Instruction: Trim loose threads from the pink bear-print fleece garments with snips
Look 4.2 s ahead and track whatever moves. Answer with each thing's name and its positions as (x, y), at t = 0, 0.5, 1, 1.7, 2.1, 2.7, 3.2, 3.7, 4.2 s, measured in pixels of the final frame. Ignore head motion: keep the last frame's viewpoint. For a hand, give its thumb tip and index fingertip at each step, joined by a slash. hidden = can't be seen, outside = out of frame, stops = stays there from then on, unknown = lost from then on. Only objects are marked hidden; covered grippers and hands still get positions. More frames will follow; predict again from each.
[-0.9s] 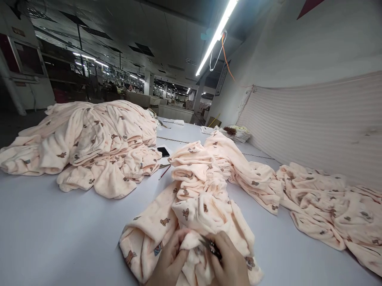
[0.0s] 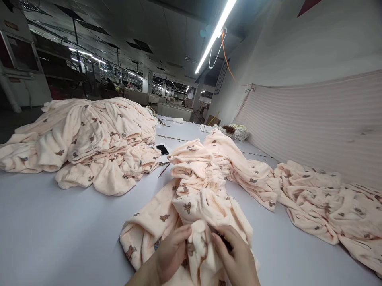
black thread snips: (222, 239) (197, 255) (223, 243) (205, 252) (205, 249) (212, 234) (212, 244) (208, 246) (206, 254)
left hand: (195, 227)/(205, 225) (178, 224)/(181, 228) (184, 244)/(187, 230) (179, 253)/(184, 241) (181, 253)/(186, 248) (186, 238)/(198, 238) (187, 234)/(200, 233) (194, 237)/(207, 244) (192, 233)/(205, 236)
right hand: (215, 236)/(210, 233) (188, 258)/(184, 254) (214, 240)/(209, 236) (208, 256)/(203, 248) (210, 251)/(205, 248) (212, 240)/(211, 239) (206, 242)/(202, 241) (208, 247)/(204, 245) (207, 258)/(204, 246)

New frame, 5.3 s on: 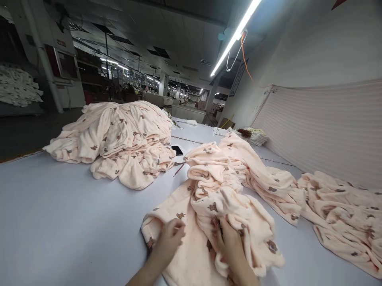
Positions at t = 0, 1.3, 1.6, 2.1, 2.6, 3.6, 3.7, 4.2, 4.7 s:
black thread snips: (220, 230) (208, 223) (203, 230) (205, 233) (210, 230) (208, 238) (209, 247) (196, 237) (208, 239)
pink bear-print fleece garment: (209, 232) (215, 218) (217, 218) (219, 221) (222, 222) (219, 227) (219, 227) (219, 229) (222, 225)
left hand: (179, 228)/(178, 230) (170, 226)/(172, 221) (176, 234)/(177, 226) (180, 236)/(181, 226) (188, 218)/(197, 227) (189, 206)/(205, 219) (189, 204)/(206, 217) (164, 219)/(163, 220) (176, 241)/(179, 237)
right hand: (215, 222)/(213, 226) (202, 224)/(201, 224) (199, 232)/(198, 224) (198, 236)/(199, 228) (208, 232)/(204, 226) (207, 240)/(203, 234) (204, 244)/(200, 239) (191, 236)/(187, 236) (207, 244)/(203, 235)

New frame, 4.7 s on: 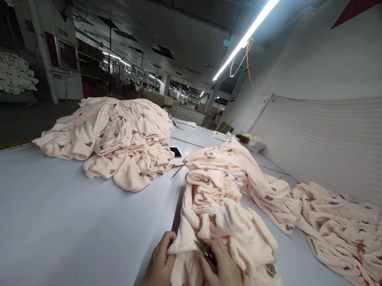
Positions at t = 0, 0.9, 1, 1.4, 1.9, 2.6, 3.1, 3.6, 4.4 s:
black thread snips: (206, 250) (210, 236) (209, 242) (211, 240) (215, 251) (227, 267) (223, 284) (232, 265) (223, 277)
pink bear-print fleece garment: (221, 237) (223, 231) (224, 231) (223, 232) (224, 243) (223, 246) (221, 243) (220, 244) (219, 249)
left hand: (172, 252)/(175, 248) (185, 229)/(197, 231) (184, 227)/(197, 228) (182, 224)/(198, 228) (187, 221)/(206, 229) outside/(206, 272) (202, 272)/(203, 270) (207, 264)/(214, 264) (207, 257)/(215, 244)
right hand: (205, 256)/(201, 246) (206, 237)/(203, 231) (204, 240)/(201, 231) (204, 234)/(199, 229) (208, 255)/(205, 250) (220, 265)/(216, 260) (221, 285)/(216, 275) (232, 267)/(230, 267) (223, 278)/(218, 265)

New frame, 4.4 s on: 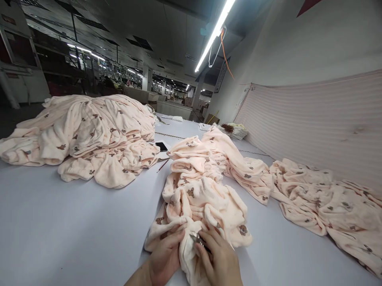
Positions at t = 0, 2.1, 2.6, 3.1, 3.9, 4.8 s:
black thread snips: (201, 242) outside (256, 242) (251, 263) (262, 275) outside
pink bear-print fleece garment: (197, 221) (139, 186) stops
pink bear-print fleece garment: (240, 162) (220, 207) (221, 209) (220, 211) (223, 213) (226, 215)
left hand: (186, 230)/(194, 218) (205, 246)/(213, 227) (211, 209)/(213, 204) unknown
right hand: (201, 243)/(198, 234) (297, 272)/(283, 251) (245, 238)/(243, 227) (243, 256)/(241, 243) (260, 275)/(252, 263) outside/(276, 264)

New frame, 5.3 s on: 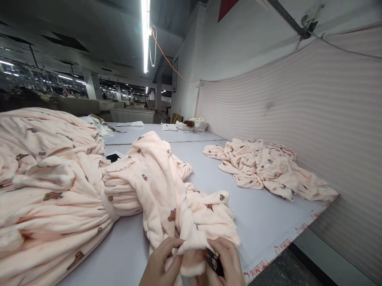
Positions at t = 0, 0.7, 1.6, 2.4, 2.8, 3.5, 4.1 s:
black thread snips: (212, 258) (204, 262) (226, 258) (207, 245) (205, 263) stops
pink bear-print fleece garment: (176, 207) (176, 209) (174, 213) (170, 212) stops
left hand: (184, 254)/(186, 245) (180, 266)/(186, 258) unknown

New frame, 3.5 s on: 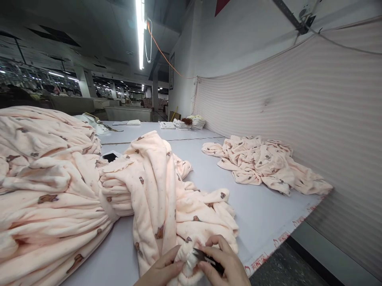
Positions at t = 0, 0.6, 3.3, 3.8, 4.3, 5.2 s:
black thread snips: (208, 260) (207, 259) hidden (214, 264) (233, 231) (215, 240)
pink bear-print fleece garment: (170, 211) (171, 211) (180, 208) (179, 209) (177, 207) (178, 206)
left hand: (185, 263)/(196, 249) (187, 268)/(197, 259) (196, 247)/(205, 258) (197, 248)/(202, 251) (196, 265)/(196, 256) (202, 245)/(203, 249)

